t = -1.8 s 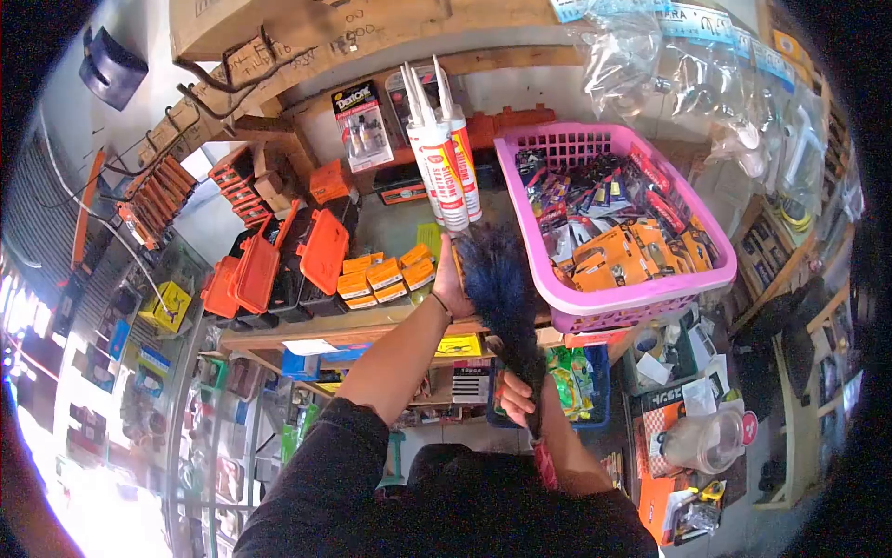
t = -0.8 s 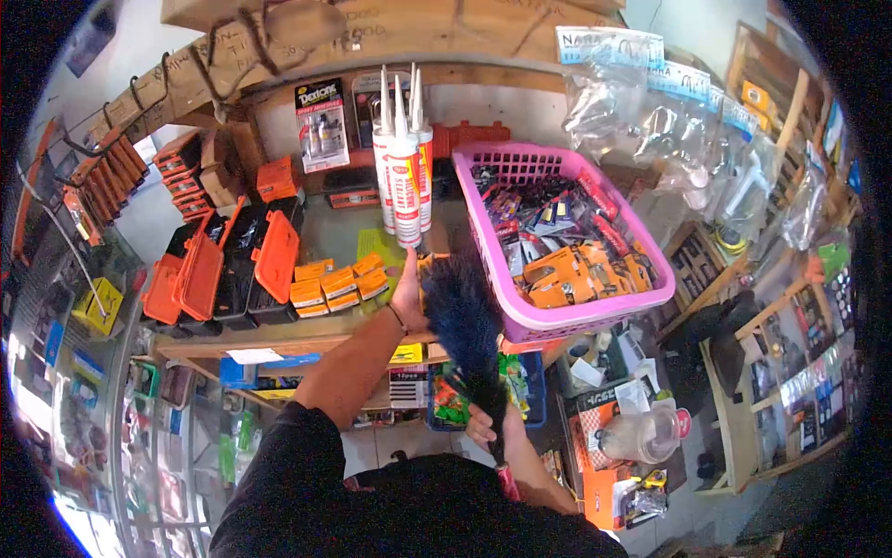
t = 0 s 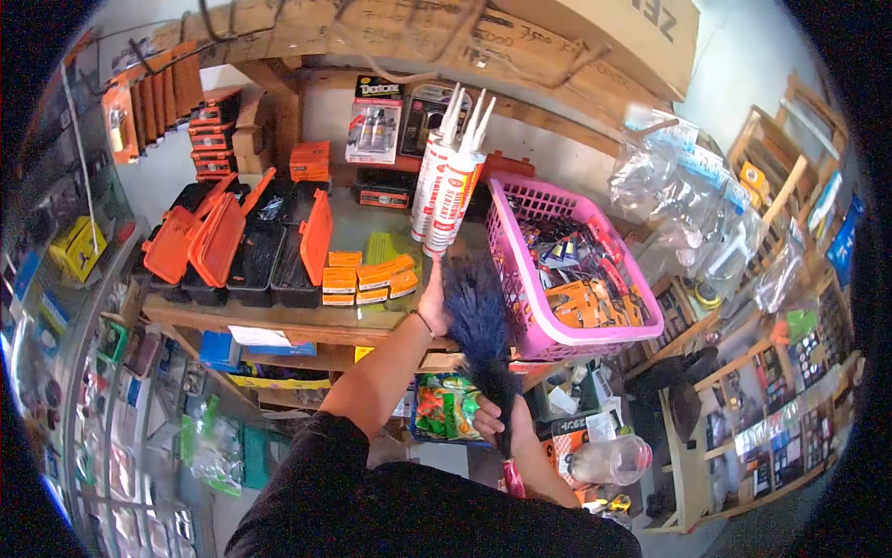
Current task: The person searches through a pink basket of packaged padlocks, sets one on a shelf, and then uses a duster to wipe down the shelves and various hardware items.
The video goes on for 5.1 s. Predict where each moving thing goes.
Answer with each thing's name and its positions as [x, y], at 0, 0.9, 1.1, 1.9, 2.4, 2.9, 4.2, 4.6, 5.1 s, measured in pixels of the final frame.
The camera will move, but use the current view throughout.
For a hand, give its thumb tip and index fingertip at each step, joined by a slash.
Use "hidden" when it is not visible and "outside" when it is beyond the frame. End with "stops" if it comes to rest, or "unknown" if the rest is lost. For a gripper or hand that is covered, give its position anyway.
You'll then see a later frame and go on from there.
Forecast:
dark feather duster with pink handle: [485, 349] [489, 344] [476, 343] [478, 342] [466, 347] [467, 345] [479, 339] [462, 343] [459, 341]
right hand: [502, 383]/[496, 399] [501, 375]/[497, 399] [496, 374]/[493, 401] [501, 374]/[495, 394] [487, 377]/[475, 390] [482, 379]/[475, 389] [490, 370]/[486, 380] [475, 377]/[474, 390] [473, 373]/[473, 381]

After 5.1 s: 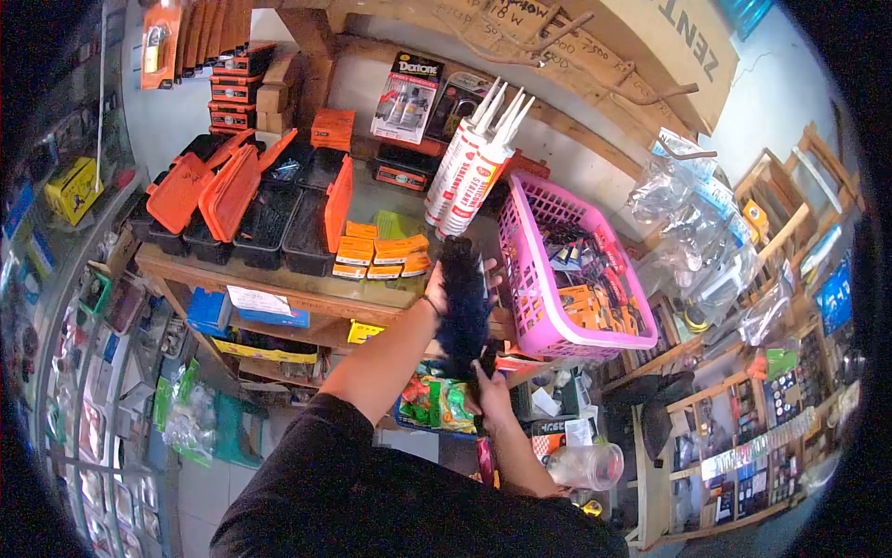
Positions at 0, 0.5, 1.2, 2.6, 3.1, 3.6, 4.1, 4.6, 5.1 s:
dark feather duster with pink handle: [466, 328] [467, 328] [474, 331] [473, 330] [468, 332] [459, 346] [473, 340] [478, 331] [484, 333]
padlock in orange card pack: [482, 273] [480, 268] [476, 259] hidden hidden [477, 266] [469, 258] [458, 260] [467, 269]
left hand: [445, 248]/[484, 253] [442, 246]/[486, 253] [442, 245]/[486, 252] [451, 247]/[488, 249] [449, 249]/[488, 253] [451, 248]/[490, 254] [455, 249]/[494, 260] [453, 246]/[494, 257] [470, 249]/[499, 255]
right hand: [476, 362]/[475, 370] [473, 365]/[468, 369] [488, 367]/[488, 377] [491, 366]/[484, 377] [488, 365]/[485, 376] [484, 382]/[477, 391] [488, 380]/[483, 388] [481, 367]/[473, 373] [491, 366]/[485, 374]

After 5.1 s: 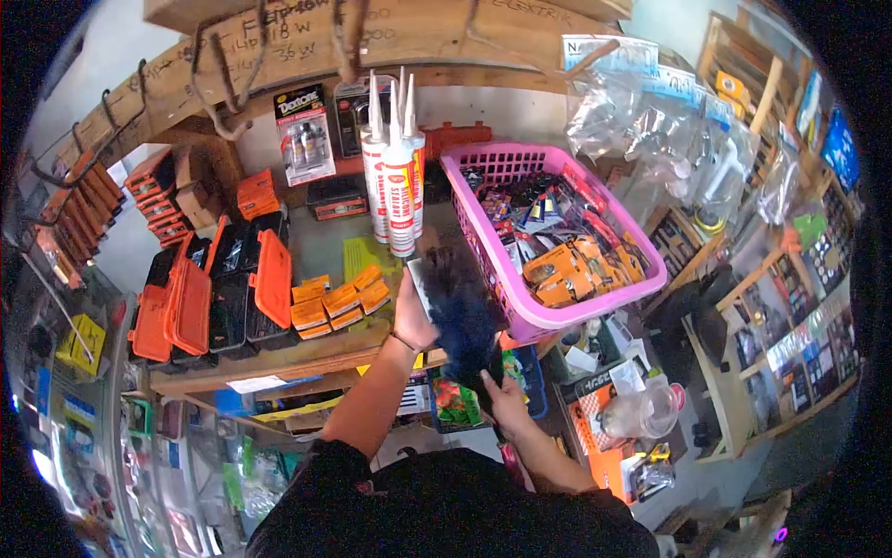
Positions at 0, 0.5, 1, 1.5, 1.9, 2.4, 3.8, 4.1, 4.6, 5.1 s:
dark feather duster with pink handle: [468, 338] [457, 337] [458, 311] [453, 251] [439, 249] [450, 271] stops
padlock in orange card pack: [420, 286] [411, 306] [403, 327] [333, 457] [334, 445] [282, 443] [37, 271] [35, 274] [60, 272] [52, 262]
left hand: [415, 265]/[448, 257] [410, 271]/[450, 267] [393, 320]/[396, 312] [332, 445]/[333, 446] [337, 436]/[332, 435] [280, 429]/[278, 430] [57, 335]/[28, 308] [44, 340]/[29, 316] [113, 386]/[97, 365] [237, 434]/[240, 426]
right hand: [483, 372]/[481, 381] [480, 368]/[476, 376] [475, 354]/[478, 324] [453, 281]/[453, 264] [418, 291]/[436, 263] [356, 342]/[349, 328] unknown

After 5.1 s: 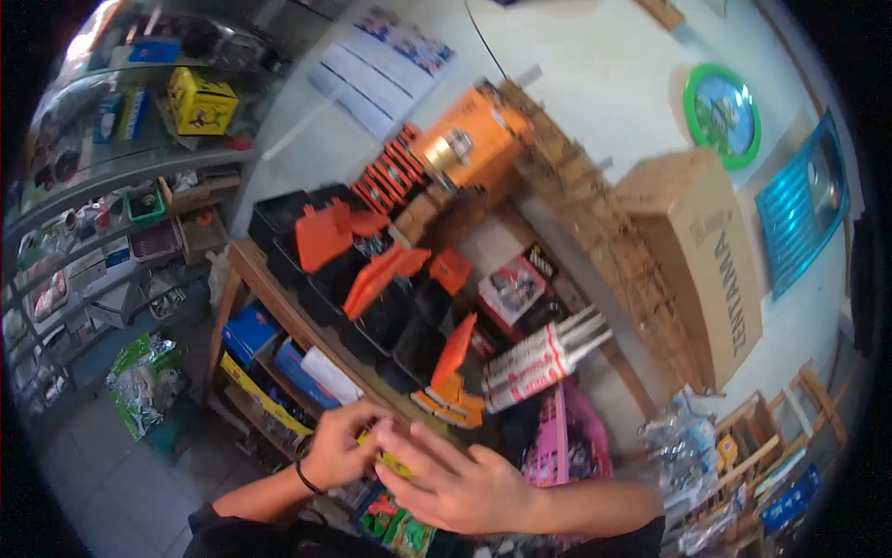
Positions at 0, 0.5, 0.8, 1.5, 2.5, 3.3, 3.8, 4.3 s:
dark feather duster with pink handle: [510, 435] [510, 435] [510, 435] [510, 435] [510, 435] [490, 506] [469, 508] [443, 523]
padlock in orange card pack: hidden hidden hidden [569, 498] [364, 509] [507, 440] [508, 440] [497, 465]
left hand: [387, 425]/[389, 421] [294, 392]/[298, 393] [501, 414]/[494, 420] [563, 491]/[562, 487] [359, 482]/[364, 484] [514, 402]/[524, 426] [513, 436]/[522, 444] [495, 476]/[500, 481]
right hand: [416, 483]/[397, 454] [607, 529]/[611, 524] [599, 543]/[602, 542] [604, 498]/[606, 494] [498, 540]/[488, 539] outside outside [472, 510]/[444, 502]

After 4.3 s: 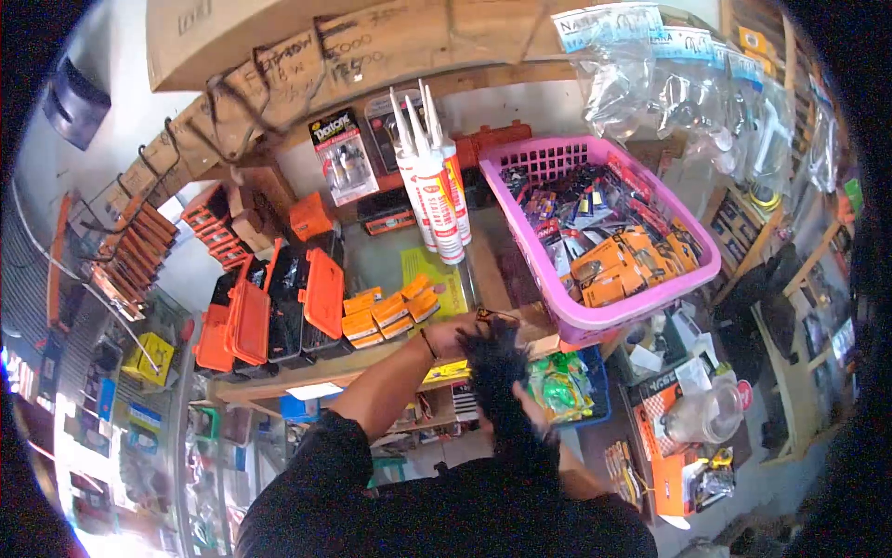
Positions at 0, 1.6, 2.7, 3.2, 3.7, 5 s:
dark feather duster with pink handle: [511, 407] [479, 373] [512, 380] [490, 373] [511, 362] [508, 369]
padlock in orange card pack: [488, 321] [481, 290] [453, 302] [456, 306] [459, 310] [456, 314]
left hand: [492, 337]/[515, 328] [438, 266]/[494, 277] [442, 264]/[490, 276] [446, 267]/[493, 280] [451, 269]/[493, 277] [438, 270]/[490, 281]
right hand: [513, 381]/[483, 394] [477, 417]/[489, 396] [467, 428]/[489, 401] [496, 403]/[484, 396] [512, 368]/[504, 381] [511, 390]/[488, 399]

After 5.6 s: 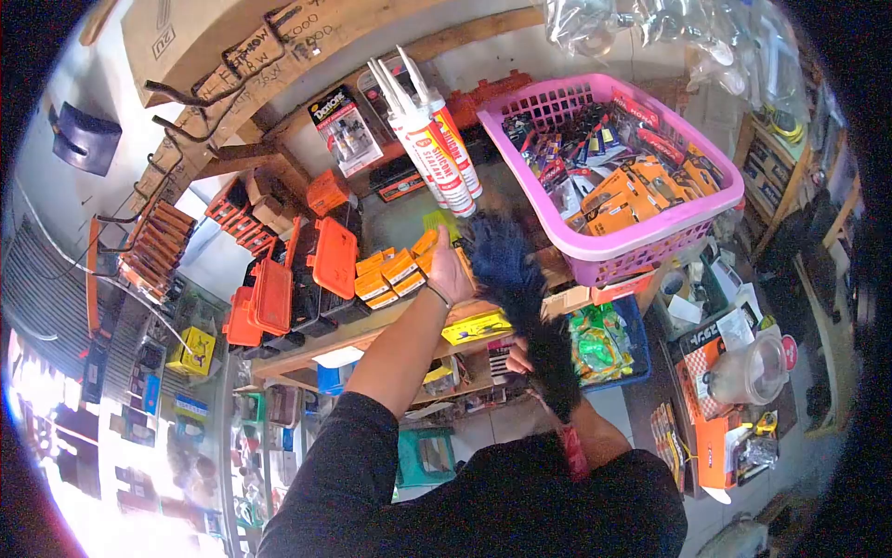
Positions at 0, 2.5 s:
dark feather duster with pink handle: [530, 318] [502, 330]
right hand: [537, 339]/[530, 351] [514, 367]/[496, 356]

